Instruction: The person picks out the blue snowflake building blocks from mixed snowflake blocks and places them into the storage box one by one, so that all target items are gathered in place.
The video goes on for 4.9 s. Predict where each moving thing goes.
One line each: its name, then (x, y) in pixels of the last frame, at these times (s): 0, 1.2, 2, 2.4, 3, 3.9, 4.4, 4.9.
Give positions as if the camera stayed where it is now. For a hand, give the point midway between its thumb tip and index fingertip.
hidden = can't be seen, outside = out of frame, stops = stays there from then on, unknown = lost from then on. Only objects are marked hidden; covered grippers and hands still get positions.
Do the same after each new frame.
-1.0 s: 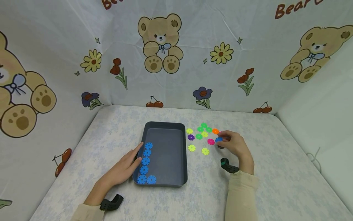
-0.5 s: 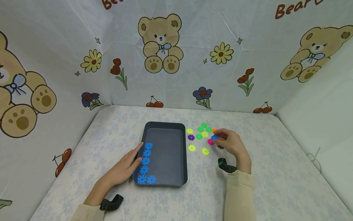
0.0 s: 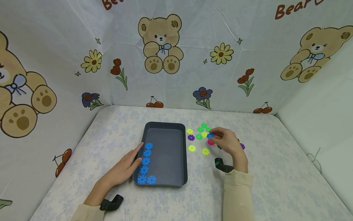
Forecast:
blue snowflake block: (210, 136) (196, 133) (185, 137) (180, 139) (173, 144) (160, 157) (156, 164) (156, 170)
right hand: (212, 136) (199, 135) (187, 137) (182, 139) (175, 143) (162, 157) (158, 162) (158, 169)

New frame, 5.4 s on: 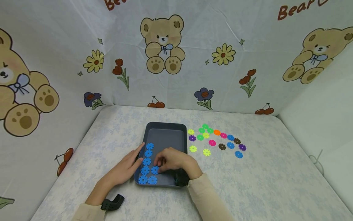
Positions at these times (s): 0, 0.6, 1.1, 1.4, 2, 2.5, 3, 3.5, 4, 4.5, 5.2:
right hand: (158, 170) (156, 171) (157, 170) (159, 168) (167, 160) (175, 152) (184, 144) (192, 137) (202, 133) (212, 130) (225, 130)

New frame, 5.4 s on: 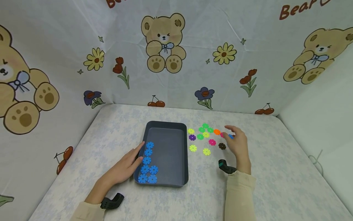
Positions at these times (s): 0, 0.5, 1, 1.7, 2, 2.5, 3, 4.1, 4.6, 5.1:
blue snowflake block: (231, 136) (231, 137) (231, 137) (230, 137) (230, 138) (230, 137) (229, 137) (228, 135) (224, 133) (220, 131)
right hand: (228, 130) (232, 133) (233, 136) (231, 137) (230, 137) (231, 137) (232, 137) (231, 135) (227, 133) (223, 131)

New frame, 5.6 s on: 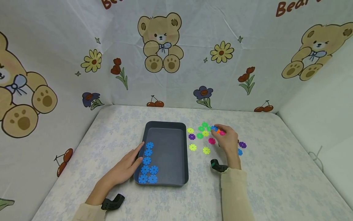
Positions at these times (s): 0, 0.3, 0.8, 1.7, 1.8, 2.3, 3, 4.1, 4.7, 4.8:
blue snowflake block: (214, 128) (210, 128) (205, 128) (194, 128) (193, 128) (188, 129) (179, 132) (164, 140) (158, 145) (157, 147)
right hand: (217, 129) (213, 128) (206, 128) (196, 129) (195, 129) (189, 130) (181, 133) (165, 142) (159, 147) (158, 148)

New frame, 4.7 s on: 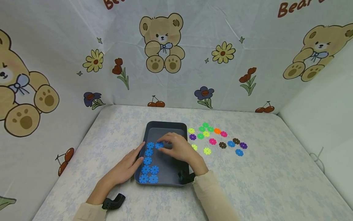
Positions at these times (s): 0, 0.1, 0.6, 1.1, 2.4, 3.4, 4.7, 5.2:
blue snowflake block: (159, 145) (158, 147) (155, 151) (154, 158) (155, 162) stops
right hand: (160, 147) (159, 148) (156, 152) (155, 158) (156, 163) (157, 160) (173, 147) (180, 143)

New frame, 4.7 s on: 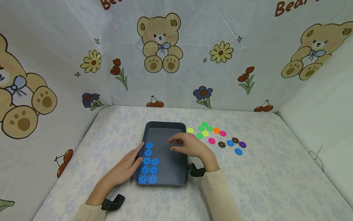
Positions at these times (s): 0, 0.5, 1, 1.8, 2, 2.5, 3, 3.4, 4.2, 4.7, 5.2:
right hand: (172, 147) (179, 143) (186, 140) (196, 135) (200, 133) (211, 130) (221, 130) (225, 131) (232, 137) (233, 140) (233, 142)

